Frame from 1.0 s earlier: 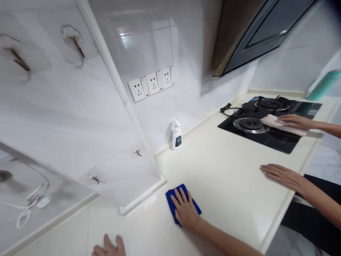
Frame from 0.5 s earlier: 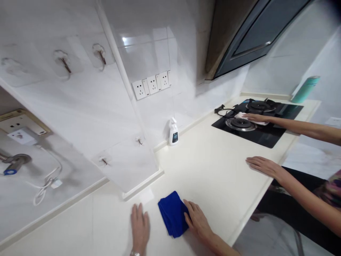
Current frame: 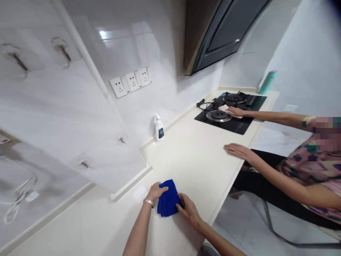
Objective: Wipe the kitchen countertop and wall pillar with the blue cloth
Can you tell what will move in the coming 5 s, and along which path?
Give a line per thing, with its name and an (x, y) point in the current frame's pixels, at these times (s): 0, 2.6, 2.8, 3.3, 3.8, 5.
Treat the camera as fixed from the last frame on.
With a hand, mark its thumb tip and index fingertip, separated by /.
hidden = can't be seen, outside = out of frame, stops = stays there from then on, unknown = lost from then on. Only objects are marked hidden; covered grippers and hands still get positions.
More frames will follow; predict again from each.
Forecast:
blue cloth: (168, 198) (99, 194) (101, 196) (105, 228) (123, 250) (100, 195)
left hand: (169, 188)/(165, 189) (105, 186)/(105, 180) (106, 190)/(106, 183) (112, 220)/(112, 209) (133, 248)/(126, 233) (106, 188)/(105, 182)
right hand: (178, 204)/(177, 196) (189, 212)/(183, 202) (189, 211)/(183, 201) (188, 209)/(182, 201) (189, 210)/(180, 201) unknown

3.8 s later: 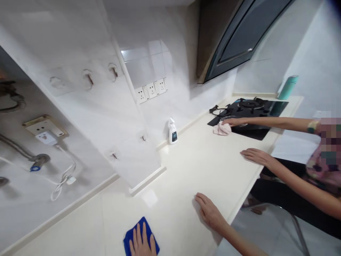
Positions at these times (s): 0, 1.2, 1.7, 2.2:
blue cloth: (141, 240) (119, 189) (118, 191) (140, 210)
left hand: (150, 239)/(143, 224) (124, 184)/(123, 178) (125, 187)/(122, 183) (150, 209)/(143, 199)

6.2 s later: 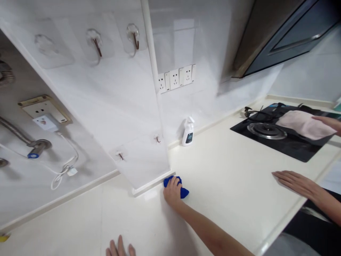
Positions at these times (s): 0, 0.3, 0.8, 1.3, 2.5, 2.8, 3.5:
blue cloth: (176, 187) (165, 194) (162, 209) (173, 184) (162, 234) (159, 241) (127, 236)
right hand: (168, 187)/(172, 178) (157, 198)/(159, 186) (161, 218)/(154, 208) (169, 182)/(168, 177) (161, 230)/(159, 220) (157, 234)/(158, 230) (177, 255)/(169, 246)

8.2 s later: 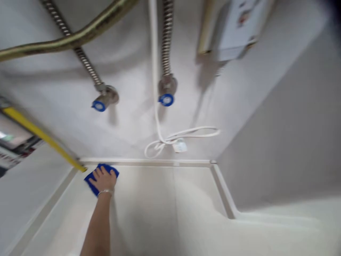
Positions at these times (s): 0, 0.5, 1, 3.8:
blue cloth: (102, 178) (171, 179) (211, 205) (124, 194)
left hand: (112, 170)/(103, 167) (182, 177)/(173, 166) (223, 209)/(218, 189) (132, 197)/(123, 185)

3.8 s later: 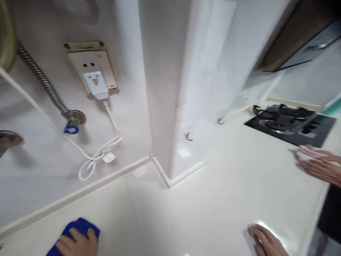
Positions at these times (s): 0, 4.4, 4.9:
blue cloth: (75, 239) (202, 150) (233, 187)

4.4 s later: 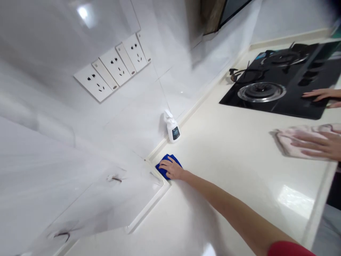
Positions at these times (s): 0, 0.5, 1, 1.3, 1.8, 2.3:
blue cloth: (168, 167) (199, 216) (257, 239) (219, 212) outside outside
right hand: (168, 174)/(159, 169) (202, 237)/(185, 218) (261, 255)/(243, 227) (213, 222)/(205, 202) outside outside

